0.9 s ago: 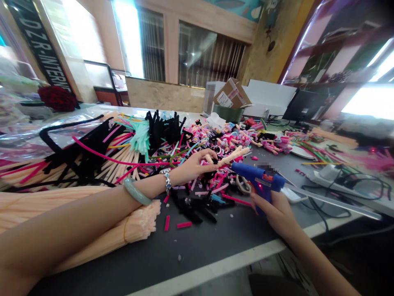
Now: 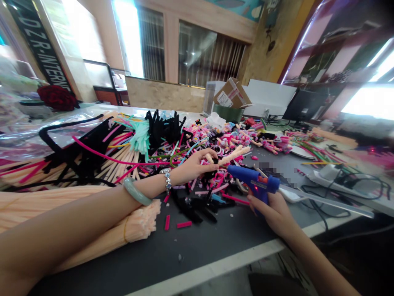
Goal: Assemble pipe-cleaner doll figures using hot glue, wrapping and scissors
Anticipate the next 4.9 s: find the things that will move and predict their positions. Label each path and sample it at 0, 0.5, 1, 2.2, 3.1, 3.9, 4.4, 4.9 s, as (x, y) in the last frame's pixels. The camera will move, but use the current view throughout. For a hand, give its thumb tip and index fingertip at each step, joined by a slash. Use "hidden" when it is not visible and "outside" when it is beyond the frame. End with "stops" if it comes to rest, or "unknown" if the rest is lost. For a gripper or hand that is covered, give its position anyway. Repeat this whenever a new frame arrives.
peach pipe-cleaner doll with black hair: (225, 160) (225, 161) (225, 161) (225, 162) (223, 160) (218, 154) (207, 147) (211, 146)
blue hot glue gun: (256, 181) (258, 180) (255, 181) (256, 181) (261, 178) (269, 175) (281, 165) (288, 160)
left hand: (221, 167)/(218, 161) (221, 167)/(218, 161) (221, 168)/(219, 162) (221, 168)/(219, 162) (220, 166)/(218, 160) (218, 160)/(213, 154) (212, 151)/(205, 148) (211, 152)/(206, 147)
right hand: (247, 195)/(248, 201) (249, 195)/(249, 199) (247, 195)/(247, 197) (248, 195)/(246, 196) (250, 193)/(250, 198) (255, 185)/(254, 186) unknown

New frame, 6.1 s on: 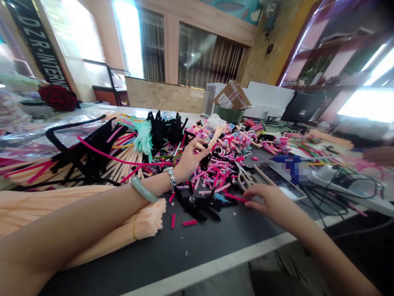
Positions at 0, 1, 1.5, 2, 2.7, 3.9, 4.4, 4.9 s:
peach pipe-cleaner doll with black hair: (210, 146) (185, 113) (165, 105) (171, 107) (178, 112) (188, 114) (189, 119) (202, 126)
hot pink pipe-cleaner piece: (240, 199) (232, 261) (250, 175) (270, 186) (273, 177) (334, 111) (390, 79) (377, 153)
scissors with pale handles: (245, 177) (245, 177) (244, 176) (261, 175) (265, 183) hidden hidden hidden
left hand: (213, 149)/(206, 145) (188, 111)/(178, 111) (170, 100)/(160, 102) (174, 104)/(164, 106) (182, 112)/(173, 110) (189, 117)/(180, 115) (189, 122)/(182, 118) (204, 129)/(195, 126)
right hand: (247, 200)/(244, 200) (214, 233)/(220, 238) (245, 181)/(255, 185) (270, 188)/(274, 187) (261, 202)/(274, 175) (307, 127)/(336, 136) outside/(389, 103) (322, 173)/(317, 175)

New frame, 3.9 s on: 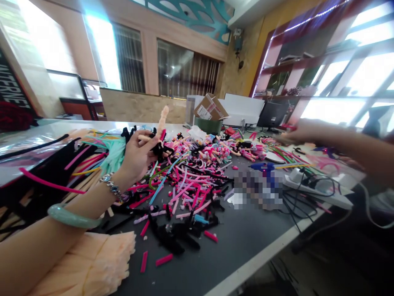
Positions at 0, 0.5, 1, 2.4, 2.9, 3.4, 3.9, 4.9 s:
peach pipe-cleaner doll with black hair: (159, 135) (161, 139) (174, 147) (205, 179) stops
hot pink pipe-cleaner piece: (289, 127) (325, 102) (310, 197) (236, 170) (234, 163) (242, 154) (222, 169) (217, 171)
left hand: (161, 138)/(151, 135) (162, 142)/(154, 139) (176, 151)/(168, 146) (203, 186)/(198, 179) (204, 187)/(199, 179) (202, 185)/(196, 178) stops
right hand: (273, 139)/(296, 146) (366, 81)/(329, 118) (281, 197)/(281, 193) (234, 184)/(225, 176) (229, 180)/(234, 167) (228, 164)/(229, 167) (210, 178)/(211, 174) (204, 180)/(211, 175)

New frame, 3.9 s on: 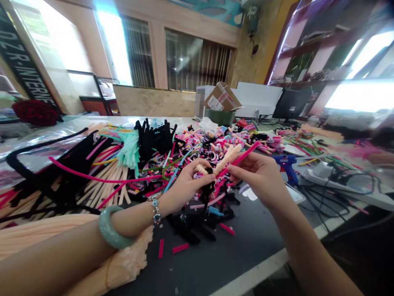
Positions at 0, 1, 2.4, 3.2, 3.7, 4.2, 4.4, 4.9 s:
hot pink pipe-cleaner piece: (240, 159) (235, 161) (228, 160) (230, 163) stops
right hand: (227, 168)/(228, 164) (220, 170)/(227, 166) (281, 170)/(284, 177) (281, 163)/(285, 170) (282, 160)/(284, 167) (229, 190)/(219, 186) (245, 181)/(236, 175) (300, 157)/(293, 153)

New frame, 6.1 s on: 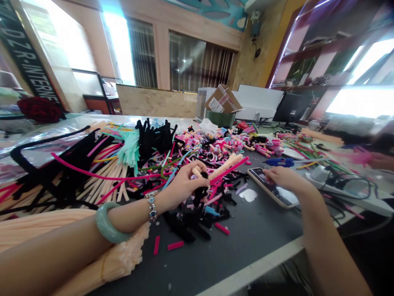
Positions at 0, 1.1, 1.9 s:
right hand: (264, 170)/(269, 183) (263, 165)/(259, 172) (260, 166)/(260, 174)

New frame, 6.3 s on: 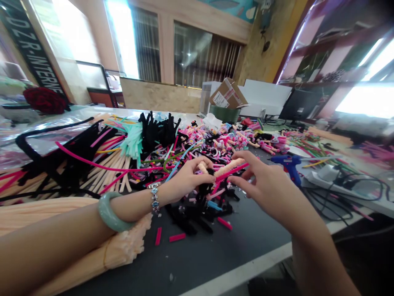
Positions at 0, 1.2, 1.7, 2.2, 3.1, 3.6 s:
peach pipe-cleaner doll with black hair: (220, 173) (219, 172) (218, 171) (217, 170) (216, 164) (216, 164)
hot pink pipe-cleaner piece: (233, 171) (224, 175) (223, 174) (223, 173) (229, 156) (229, 159)
left hand: (217, 179)/(212, 170) (217, 183)/(212, 170) (218, 181)/(211, 169) (216, 177)/(209, 168) stops
right hand: (231, 177)/(232, 160) (225, 171)/(233, 176) (224, 172)/(232, 176) (223, 171)/(231, 174) (293, 177)/(305, 186) (286, 169)/(295, 176)

